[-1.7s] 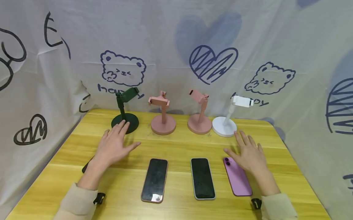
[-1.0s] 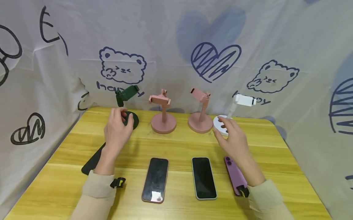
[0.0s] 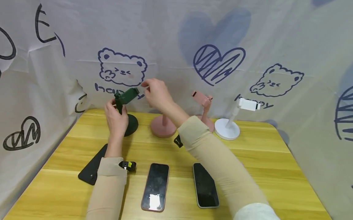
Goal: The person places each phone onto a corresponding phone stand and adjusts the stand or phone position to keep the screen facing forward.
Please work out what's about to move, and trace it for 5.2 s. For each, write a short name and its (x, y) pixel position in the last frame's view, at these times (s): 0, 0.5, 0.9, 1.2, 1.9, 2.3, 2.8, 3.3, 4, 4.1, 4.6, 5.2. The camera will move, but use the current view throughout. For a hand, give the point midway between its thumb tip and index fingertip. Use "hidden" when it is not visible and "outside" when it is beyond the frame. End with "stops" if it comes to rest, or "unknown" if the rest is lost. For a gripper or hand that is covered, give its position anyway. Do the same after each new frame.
dark green phone stand: (122, 110) (122, 111) (127, 113) (131, 114) (132, 117) (133, 117) (135, 118) (137, 118) (138, 118) stops
black phone: (94, 166) (94, 166) (94, 166) (94, 166) (94, 166) (94, 166) (94, 166) (94, 166) (103, 166) (103, 166) (103, 164) (115, 133)
left hand: (121, 103) (120, 104) (125, 105) (129, 108) (131, 107) (131, 107) (133, 108) (126, 122) (113, 152) (112, 154) (110, 153) (117, 132)
right hand: (144, 88) (136, 93) (138, 99) (137, 104) (131, 103) stops

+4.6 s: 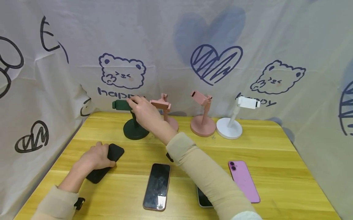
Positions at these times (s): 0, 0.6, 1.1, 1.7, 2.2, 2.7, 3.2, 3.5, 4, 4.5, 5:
dark green phone stand: (134, 119) (133, 119) (127, 108) stops
black phone: (105, 164) (115, 134) (126, 123) (144, 124) (147, 124) (149, 125) (148, 124) (146, 124) (148, 125) (154, 116) (154, 112)
left hand: (113, 154) (119, 133) (129, 121) (147, 123) (149, 122) (146, 125) (144, 123) (145, 124) (148, 126) (141, 115) (145, 117)
right hand: (131, 105) (131, 105) (139, 108) (155, 118) (159, 121) (159, 123) (164, 118) (164, 120) (163, 124) (168, 120) (164, 120)

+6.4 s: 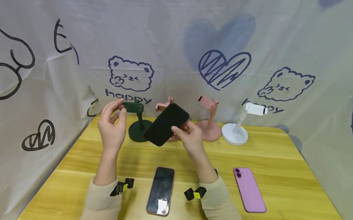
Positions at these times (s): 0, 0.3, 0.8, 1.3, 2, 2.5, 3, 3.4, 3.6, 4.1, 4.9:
black phone: (167, 124) (167, 125) (166, 124) (159, 104) (144, 86) (138, 89) stops
left hand: (127, 105) (119, 101) (124, 104) (124, 104) (124, 104) (124, 106) (123, 106) (124, 106) (124, 106) (122, 106) (121, 106)
right hand: (172, 124) (172, 124) (171, 123) (164, 107) (151, 88) (147, 90) (145, 92) stops

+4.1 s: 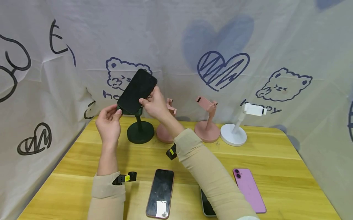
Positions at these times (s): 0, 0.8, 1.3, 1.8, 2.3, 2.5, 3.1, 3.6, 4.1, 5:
black phone: (137, 92) (136, 92) (134, 93) (131, 94) (131, 94) (131, 94) (131, 94) (130, 100) (130, 104) (129, 107)
right hand: (144, 95) (143, 96) (142, 96) (139, 91) (142, 81) (142, 81) (142, 83) (140, 88) (141, 92) (138, 96)

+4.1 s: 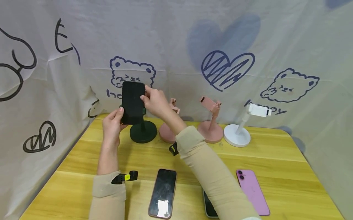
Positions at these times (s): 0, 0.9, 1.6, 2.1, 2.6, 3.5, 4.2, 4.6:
pink phone stand: (167, 130) (167, 130) (167, 130) (167, 130) (171, 121) stops
left hand: (127, 108) (126, 108) (125, 108) (126, 108) (126, 109) (142, 101) (160, 107) (161, 107)
right hand: (144, 91) (142, 95) (157, 98) (174, 109) (177, 112) stops

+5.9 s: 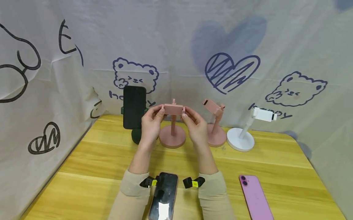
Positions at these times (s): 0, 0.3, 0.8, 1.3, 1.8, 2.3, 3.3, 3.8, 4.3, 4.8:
pink phone stand: (173, 125) (173, 124) (173, 125) (173, 125) (173, 125) (173, 125) (172, 126) (173, 121) (176, 116) (176, 116)
phone with pink-edged case and black screen: (164, 197) (164, 197) (164, 197) (164, 197) (163, 198) (168, 197) (183, 153) (188, 133) (190, 132) (192, 131)
left hand: (163, 107) (164, 108) (163, 108) (163, 109) (163, 108) (163, 108) (163, 109) (164, 108) (163, 104) (185, 121)
right hand: (183, 110) (183, 114) (174, 140) (168, 176) (167, 190) (170, 186) (186, 146) (190, 133) (192, 131) (194, 129)

